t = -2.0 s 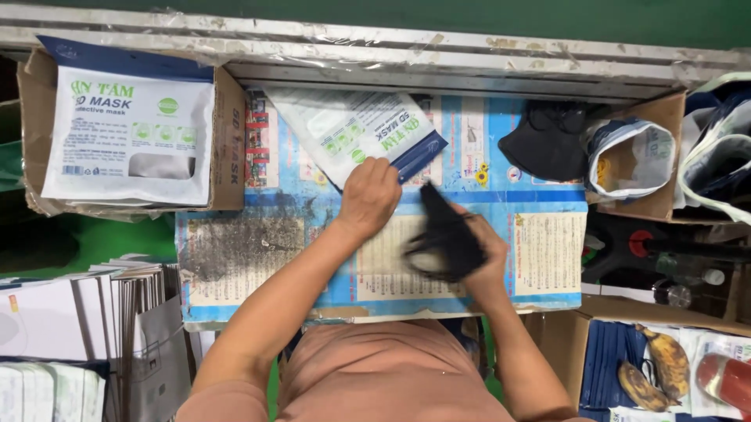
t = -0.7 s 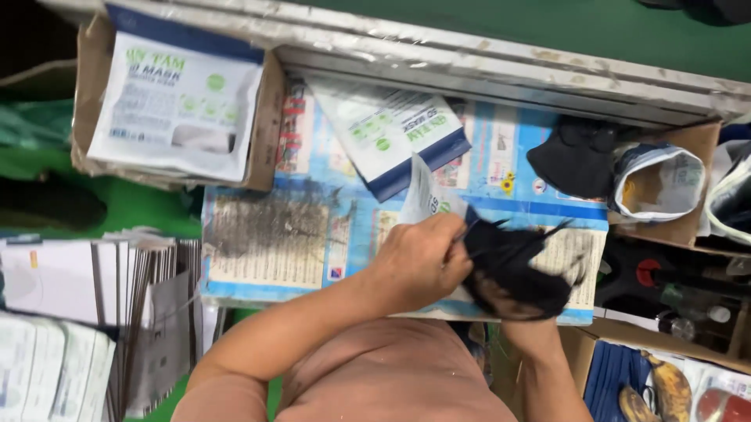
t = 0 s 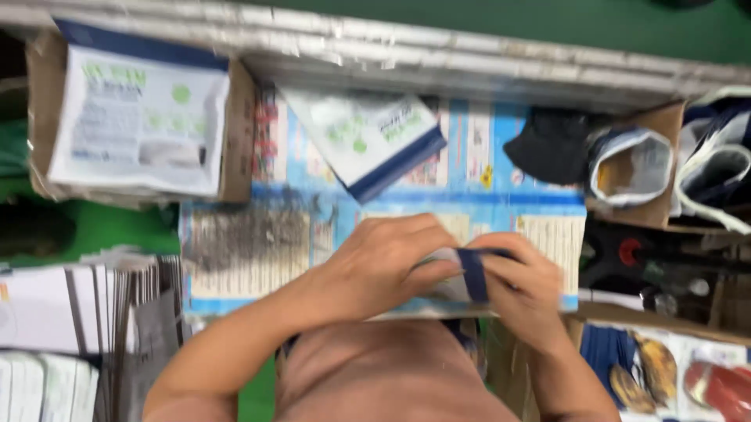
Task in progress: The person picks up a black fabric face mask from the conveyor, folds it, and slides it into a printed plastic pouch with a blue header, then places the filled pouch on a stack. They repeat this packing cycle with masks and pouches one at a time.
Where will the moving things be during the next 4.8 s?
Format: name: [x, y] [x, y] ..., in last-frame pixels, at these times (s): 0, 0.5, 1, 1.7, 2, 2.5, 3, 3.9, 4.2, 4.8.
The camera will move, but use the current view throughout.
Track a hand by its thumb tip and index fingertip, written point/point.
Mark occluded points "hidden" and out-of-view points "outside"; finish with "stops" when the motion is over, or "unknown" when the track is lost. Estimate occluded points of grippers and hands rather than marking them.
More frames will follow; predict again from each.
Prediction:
white mask pouch with blue header: [437, 272] [436, 267] [426, 251] outside hidden hidden hidden hidden hidden hidden
bunch of black masks: hidden hidden hidden outside outside [383, 159] [453, 270] [426, 221] [477, 220] [506, 235]
white mask pouch with blue header: [366, 138] [366, 138] [366, 138] [366, 138] [366, 138] [366, 138] [366, 138] [362, 124] [363, 132] [363, 144]
left hand: [457, 272]/[450, 249] [456, 259]/[446, 256] [443, 235]/[436, 229] outside [162, 108]/[154, 101] [362, 179]/[352, 165] [301, 240]/[392, 214] [395, 169]/[393, 163] [386, 177]/[390, 170] [389, 198]/[395, 185]
right hand: [465, 269]/[466, 253] [456, 263]/[457, 260] [456, 245]/[459, 245] [353, 6]/outside outside [403, 197]/[411, 128] [430, 278]/[440, 220] [439, 222]/[445, 192] [462, 229]/[471, 205] [486, 240]/[501, 221]

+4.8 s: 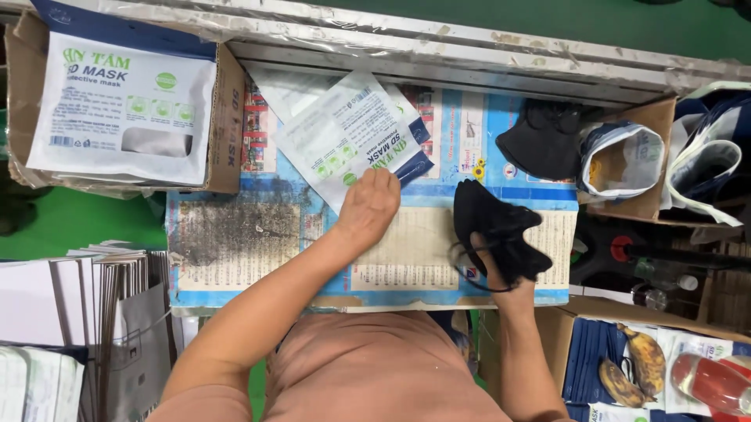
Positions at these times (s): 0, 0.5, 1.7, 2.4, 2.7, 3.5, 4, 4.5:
bunch of black masks: [495, 232] [444, 211] hidden hidden hidden hidden hidden hidden
white mask pouch with blue header: [354, 143] [365, 175] [395, 192] [420, 261] [418, 261] [406, 227] [316, 128] hidden
left hand: [380, 196]/[385, 183] [398, 204]/[397, 195] [439, 244]/[441, 233] [443, 276]/[456, 226] [434, 246]/[440, 236] [406, 194]/[395, 190] [265, 63]/[227, 56] [69, 58]/[54, 35]
right hand: [476, 237]/[490, 219] [420, 220]/[420, 201] [428, 237]/[434, 206] [452, 265]/[456, 249] [457, 256]/[451, 227] [459, 252]/[461, 246] [467, 106]/[449, 131] outside

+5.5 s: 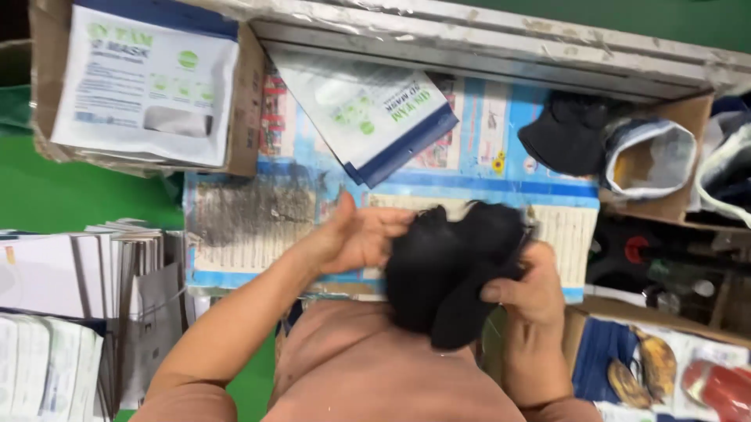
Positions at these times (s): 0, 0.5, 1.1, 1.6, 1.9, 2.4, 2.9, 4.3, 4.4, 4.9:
bunch of black masks: [455, 272] [422, 271] [438, 226] [489, 222] [480, 199] [450, 246] hidden hidden hidden hidden
white mask pouch with blue header: [370, 115] [370, 115] [377, 118] [382, 142] [381, 153] [413, 180] [444, 256] [440, 240] [436, 236] outside
left hand: [357, 217]/[407, 224] [411, 268]/[426, 242] [406, 170]/[411, 148] [412, 186]/[408, 179] [422, 193]/[418, 193] [427, 219]/[422, 203] [477, 281]/[478, 211] [441, 220]/[430, 214] [442, 202]/[431, 196] [186, 39]/[195, 32]
right hand: [478, 276]/[485, 232] [426, 256]/[432, 226] [443, 241]/[459, 209] [457, 229]/[462, 207] [452, 210]/[454, 190] [437, 252]/[449, 233] [453, 296]/[455, 245] [481, 255]/[483, 245] [472, 262]/[473, 253] outside

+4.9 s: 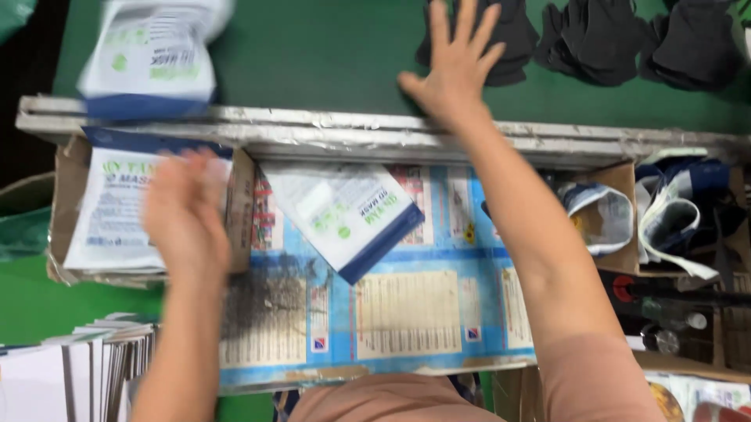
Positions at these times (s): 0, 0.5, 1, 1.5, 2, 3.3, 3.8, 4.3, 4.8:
bunch of black masks: [481, 41] [346, 225] [511, 316] [410, 354] [414, 371] [467, 292] [473, 319] hidden hidden
white mask pouch with blue header: [344, 215] [344, 215] [344, 215] [344, 215] [344, 215] [384, 237] [406, 259] [415, 291] [421, 348]
left hand: [166, 166]/[174, 157] [345, 245]/[333, 215] [365, 336]/[394, 277] [396, 345]/[412, 309] [377, 343]/[412, 318] [408, 290]/[404, 277] [420, 305]/[419, 289] [451, 339]/[447, 322] [441, 329]/[438, 310]
right hand: [404, 75]/outside [402, 246]/[379, 204] [447, 333]/[442, 309] [414, 332]/[410, 299] [416, 332]/[412, 290] [421, 292]/[424, 281] [442, 299]/[442, 287] [433, 316]/[434, 294] [445, 333]/[439, 322]

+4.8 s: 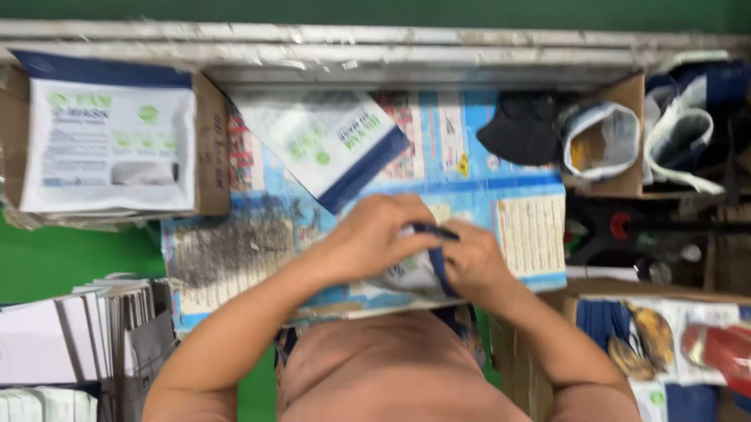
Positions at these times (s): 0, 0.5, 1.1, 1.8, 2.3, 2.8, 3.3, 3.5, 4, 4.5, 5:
white mask pouch with blue header: [411, 267] [428, 272] [418, 258] outside outside outside outside hidden hidden hidden hidden
bunch of black masks: outside outside outside outside outside [358, 119] [378, 139] [366, 189] [378, 245] [382, 228] [388, 262]
single black mask: hidden hidden hidden outside outside outside [487, 33] [482, 136] hidden hidden hidden
left hand: [431, 247]/[428, 230] [437, 256]/[430, 248] [427, 245]/[414, 238] outside outside [343, 161]/[341, 138] [364, 161]/[367, 152] [355, 202]/[354, 190] [378, 223]/[385, 213] [373, 259]/[375, 197] [374, 262]/[386, 234]
right hand: [438, 258]/[432, 247] [445, 259]/[456, 260] [450, 262]/[453, 254] outside outside outside [496, 33]/[511, 8] [504, 108]/[496, 103] [384, 218]/[356, 183] [405, 254]/[403, 209] [402, 248]/[397, 212]

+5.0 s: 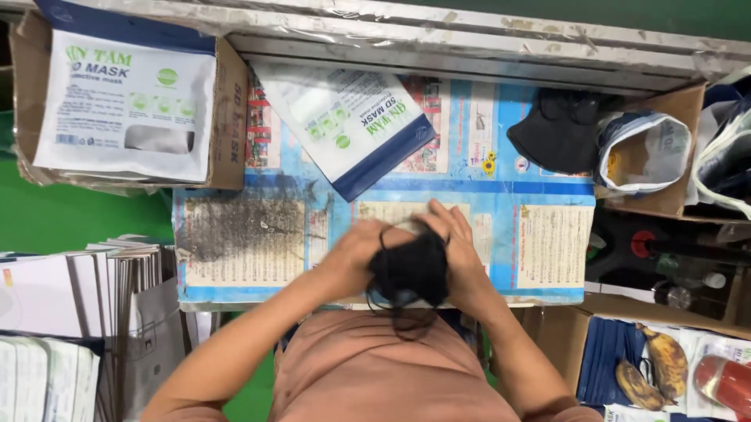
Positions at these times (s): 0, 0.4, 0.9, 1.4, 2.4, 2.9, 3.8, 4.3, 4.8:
bunch of black masks: [408, 270] [410, 274] [465, 177] [459, 191] hidden hidden hidden hidden hidden
white mask pouch with blue header: [350, 127] [350, 127] [348, 113] [362, 121] [417, 231] [444, 267] [432, 244] [430, 232] [361, 100]
left hand: [392, 264]/[408, 238] [391, 270]/[406, 232] [374, 177]/[380, 158] [385, 171]/[387, 165] [463, 293]/[459, 261] [455, 261]/[453, 250] [434, 208]/[426, 194] [427, 213]/[421, 197] [315, 40]/[278, 10]
right hand: [423, 254]/[424, 217] [419, 265]/[417, 236] [439, 200]/[436, 181] [429, 198]/[432, 179] [467, 251]/[458, 249] [471, 262]/[477, 244] [472, 273]/[478, 274] [464, 232]/[470, 230] [519, 131]/[535, 91]

